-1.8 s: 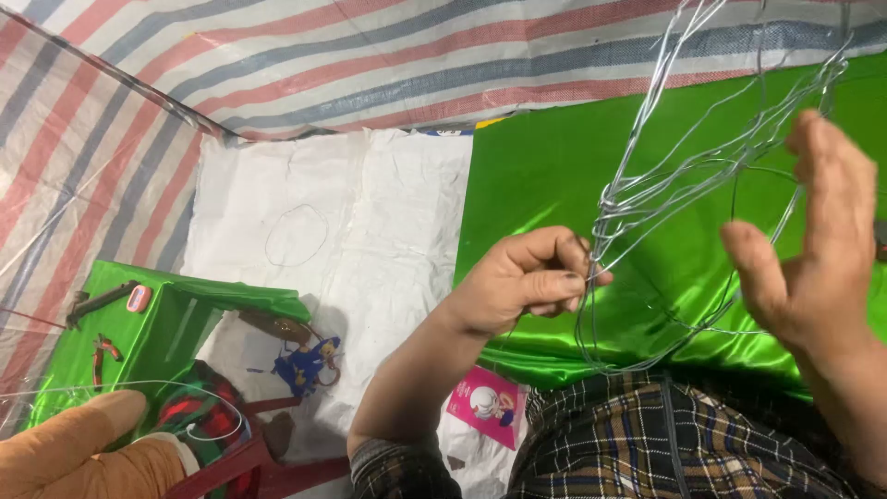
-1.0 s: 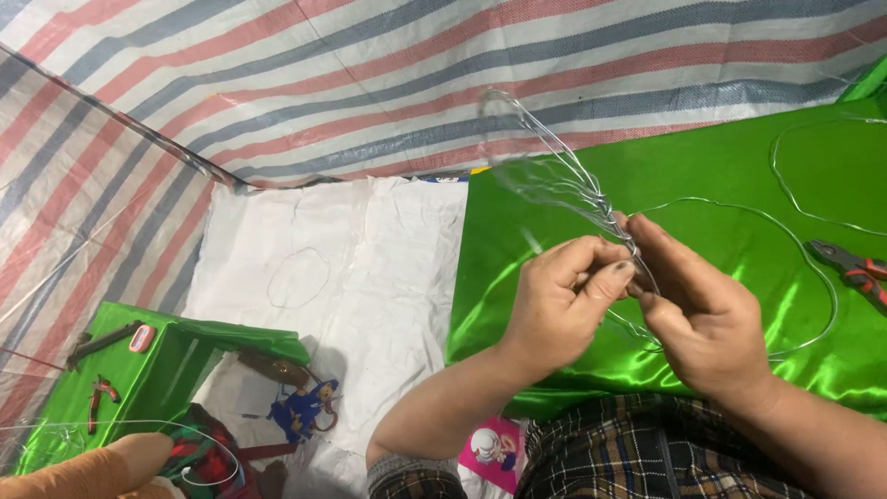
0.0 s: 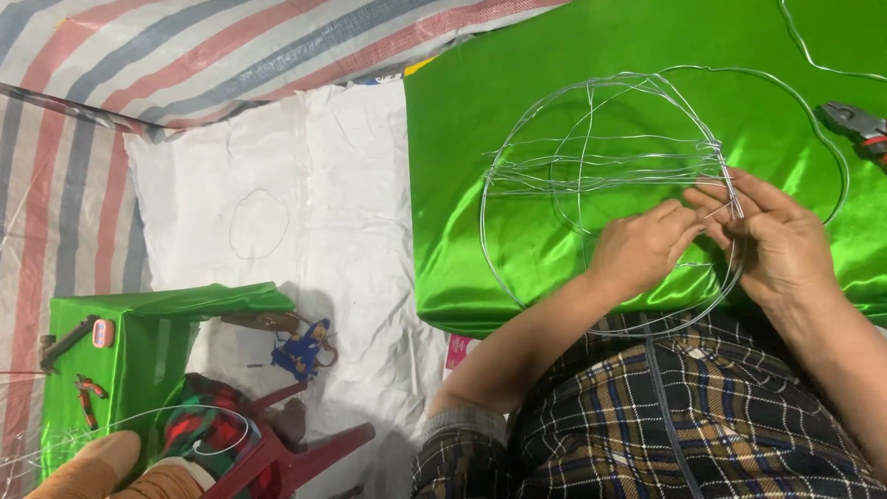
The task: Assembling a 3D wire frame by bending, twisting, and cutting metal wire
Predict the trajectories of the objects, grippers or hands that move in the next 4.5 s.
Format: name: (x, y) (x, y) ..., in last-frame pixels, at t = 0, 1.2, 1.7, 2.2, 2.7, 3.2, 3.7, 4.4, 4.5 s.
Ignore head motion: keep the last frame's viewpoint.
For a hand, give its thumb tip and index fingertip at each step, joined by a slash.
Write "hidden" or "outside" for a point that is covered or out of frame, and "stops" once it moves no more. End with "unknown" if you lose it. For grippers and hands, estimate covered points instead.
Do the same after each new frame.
round silver wire frame: (610, 201) (616, 208) (620, 211) (625, 208) (624, 212) (623, 206) (629, 197) (626, 209) (626, 213)
left hand: (705, 236)/(700, 223) (500, 204)/(490, 211) (505, 211)/(493, 211) (516, 215)/(502, 211) (517, 214)/(502, 214) (480, 198)/(502, 203) (493, 168)/(508, 164) (486, 203)/(497, 213) (485, 211)/(499, 221)
right hand: (727, 224)/(723, 172) (738, 202)/(741, 197) (737, 210)/(758, 216) (727, 219)/(755, 191) (731, 224)/(758, 191) (739, 201)/(744, 196) (766, 196)/(775, 191) (762, 210)/(775, 209) (764, 209)/(776, 212)

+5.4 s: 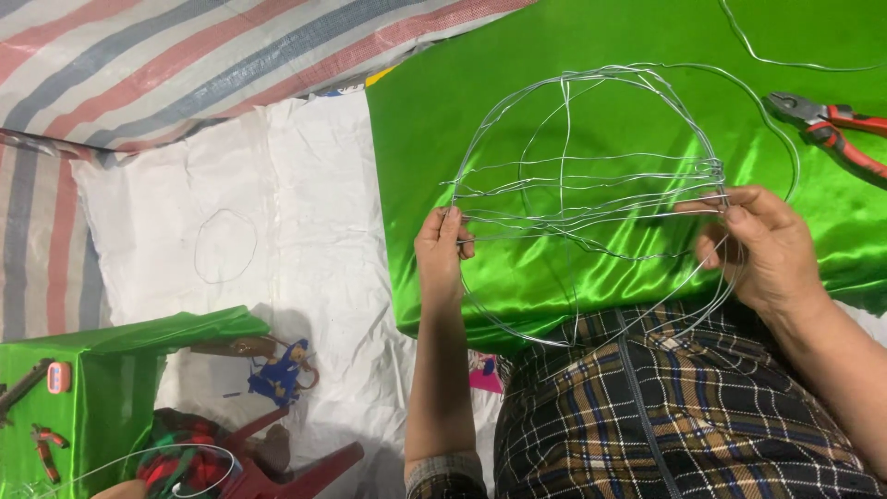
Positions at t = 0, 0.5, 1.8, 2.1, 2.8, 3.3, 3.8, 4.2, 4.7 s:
round silver wire frame: (592, 205) (594, 205) (604, 201) (606, 200) (614, 199) (617, 204) (613, 200) (608, 207) (610, 200)
left hand: (454, 212)/(463, 220) (455, 212)/(466, 221) (486, 223)/(485, 224) (479, 225)/(490, 217) (494, 231)/(458, 214) (597, 312)/(605, 308) (567, 258)/(557, 264) (567, 256)/(560, 261) (573, 261)/(576, 238)
right hand: (724, 213)/(722, 210) (740, 178)/(727, 200) (734, 193)/(733, 205) (739, 193)/(734, 203) (743, 189)/(735, 199) (755, 186)/(740, 202) (729, 201)/(742, 200) (707, 217)/(718, 200) (729, 208)/(745, 206)

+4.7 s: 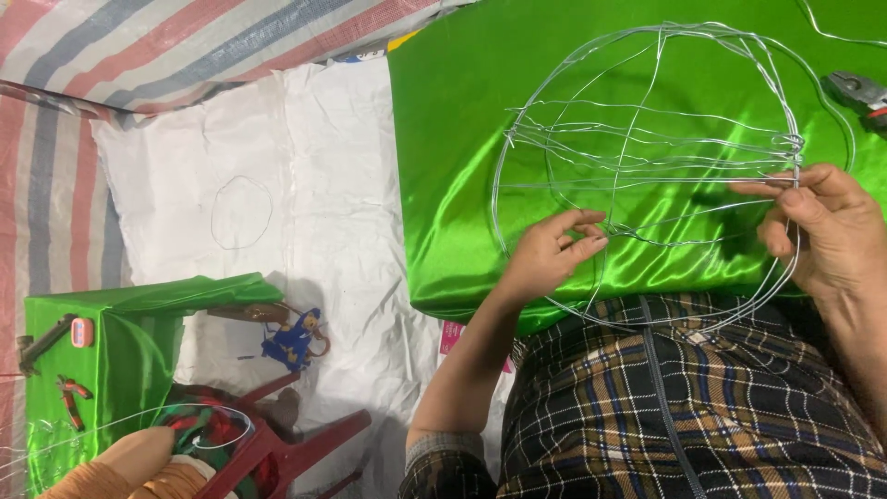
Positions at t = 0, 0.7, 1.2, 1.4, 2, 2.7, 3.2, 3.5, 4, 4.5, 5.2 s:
round silver wire frame: (646, 177) (667, 147) (646, 187) (651, 186) (644, 184) (648, 176) (598, 187) (582, 186) (561, 180) (548, 189) (552, 194)
large red and black pliers: (865, 100) (865, 100) (865, 100) (865, 100) (865, 100) (865, 100) (865, 100) (877, 103) outside (752, 209) (743, 199)
left hand: (600, 241)/(605, 217) (394, 310)/(400, 303) (348, 332)/(356, 322) (420, 331)/(421, 313) (635, 253)/(628, 239) (611, 242)/(622, 239) (583, 249)/(590, 256) (563, 250)/(570, 251) (542, 245)/(550, 251) (536, 255)/(544, 262) (532, 256)/(541, 261)
right hand: (778, 191)/(796, 190) (813, 166)/(822, 170) (777, 174)/(769, 178) (798, 163)/(776, 175) (787, 187)/(781, 188) (828, 202)/(822, 181) (844, 186)/outside outside (868, 193)/(861, 132) (732, 245)/(698, 193) (747, 234)/(734, 147)

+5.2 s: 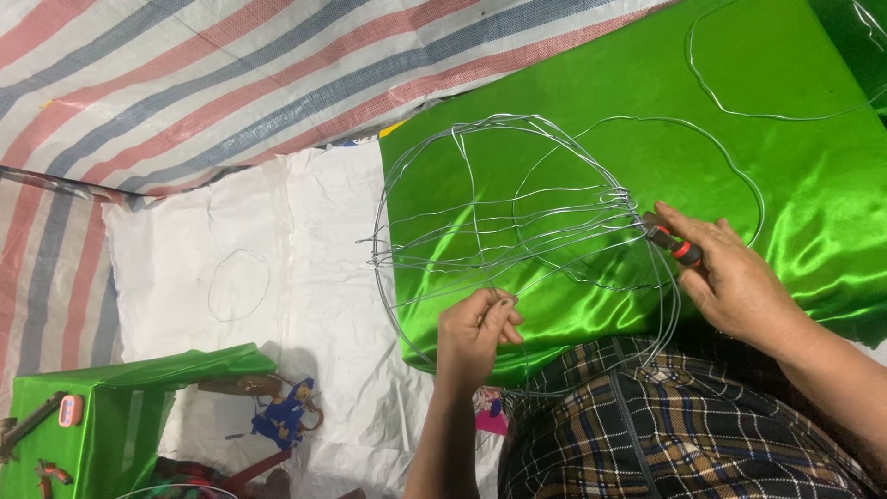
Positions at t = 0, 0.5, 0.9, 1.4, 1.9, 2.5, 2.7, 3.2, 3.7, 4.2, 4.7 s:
round silver wire frame: (521, 249) (530, 255) (499, 220) (485, 210) (485, 233) (510, 255) (507, 253) (504, 254) (511, 257) (514, 262) (511, 264)
large red and black pliers: (678, 245) (674, 258) (664, 254) (641, 254) (633, 255) (658, 252) (639, 267) (612, 270) (615, 252) (606, 245) (611, 257)
left hand: (507, 303)/(516, 307) (514, 298)/(524, 305) (490, 253)/(482, 276) (489, 243)/(477, 266) (475, 269)/(481, 280) (502, 286)/(510, 290) (506, 290)/(516, 295) (514, 300)/(523, 302) (525, 301)/(534, 306) stops
right hand: (688, 275)/(662, 204) (691, 290)/(664, 238) (694, 296)/(665, 238) (676, 296)/(643, 237) (654, 288)/(627, 249) (690, 293)/(647, 256) (655, 301)/(619, 277) (623, 318)/(602, 292) (619, 295)/(601, 252) (618, 296)/(614, 231) (615, 311)/(587, 236)

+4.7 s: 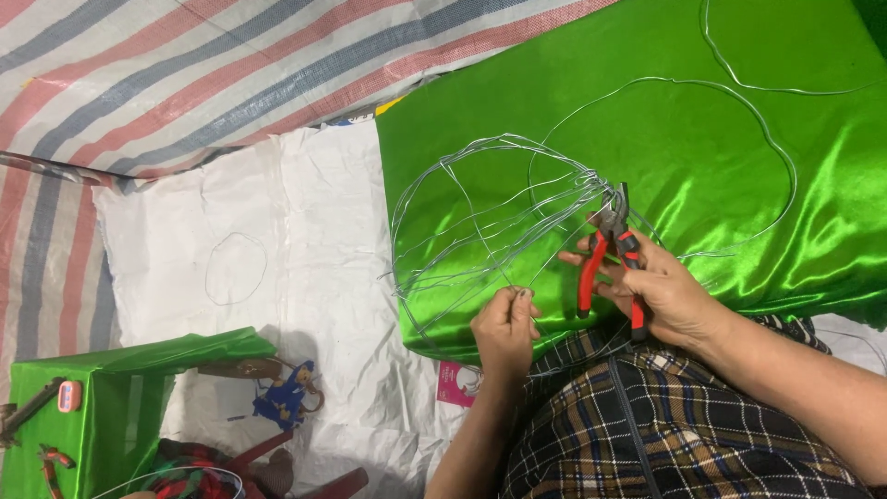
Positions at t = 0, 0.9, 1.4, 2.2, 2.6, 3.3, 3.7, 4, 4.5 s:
round silver wire frame: (510, 252) (507, 253) (514, 252) (541, 251) (547, 262) (544, 260) (547, 258) (559, 246) (563, 237)
large red and black pliers: (614, 247) (608, 232) (613, 231) (643, 203) (650, 210) (663, 240) (670, 229) (687, 222) (698, 213)
left hand: (523, 294)/(533, 299) (525, 296)/(537, 302) (525, 286)/(538, 286) (520, 293)/(521, 312) (609, 240)/(599, 238) (604, 262)/(601, 261) (602, 253)/(588, 249) (600, 241)/(587, 220) (606, 222)/(601, 214)
right hand: (616, 300)/(588, 223) (625, 286)/(608, 219) (614, 279)/(593, 225) (624, 228)/(620, 205) (630, 236)/(622, 205) (631, 250)/(632, 221) (635, 238)/(640, 221) (648, 231)/(653, 215) (656, 223)/(662, 208)

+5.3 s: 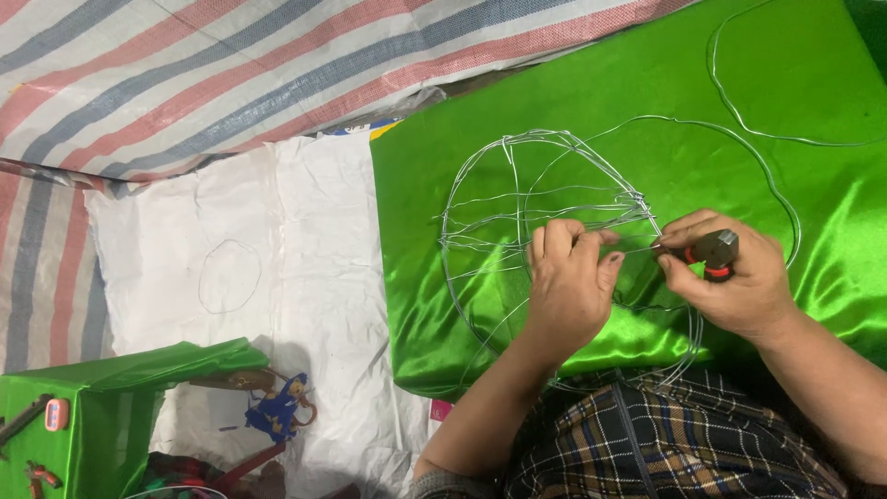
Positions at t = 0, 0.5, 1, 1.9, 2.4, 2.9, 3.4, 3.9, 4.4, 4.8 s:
round silver wire frame: (565, 258) (545, 290) (534, 287) (502, 285) (489, 280) (492, 290) (497, 295) stops
large red and black pliers: (714, 254) (718, 270) (678, 258) (679, 292) (627, 322) (607, 306) (605, 299) (608, 306) (601, 308) (601, 308)
left hand: (617, 257)/(609, 237) (581, 268)/(578, 268) (576, 263)/(571, 266) (552, 252)/(543, 248) (567, 246)/(551, 248) (579, 256)/(563, 278) (582, 265)/(565, 281) (579, 272)/(565, 288) stops
right hand: (658, 260)/(667, 249) (690, 267)/(695, 247) (700, 295)/(669, 229) (701, 343)/(664, 283) (657, 386)/(608, 316) (616, 358)/(584, 302) (604, 332)/(614, 267) (610, 347)/(609, 279) (598, 362)/(600, 292) (594, 356)/(600, 288)

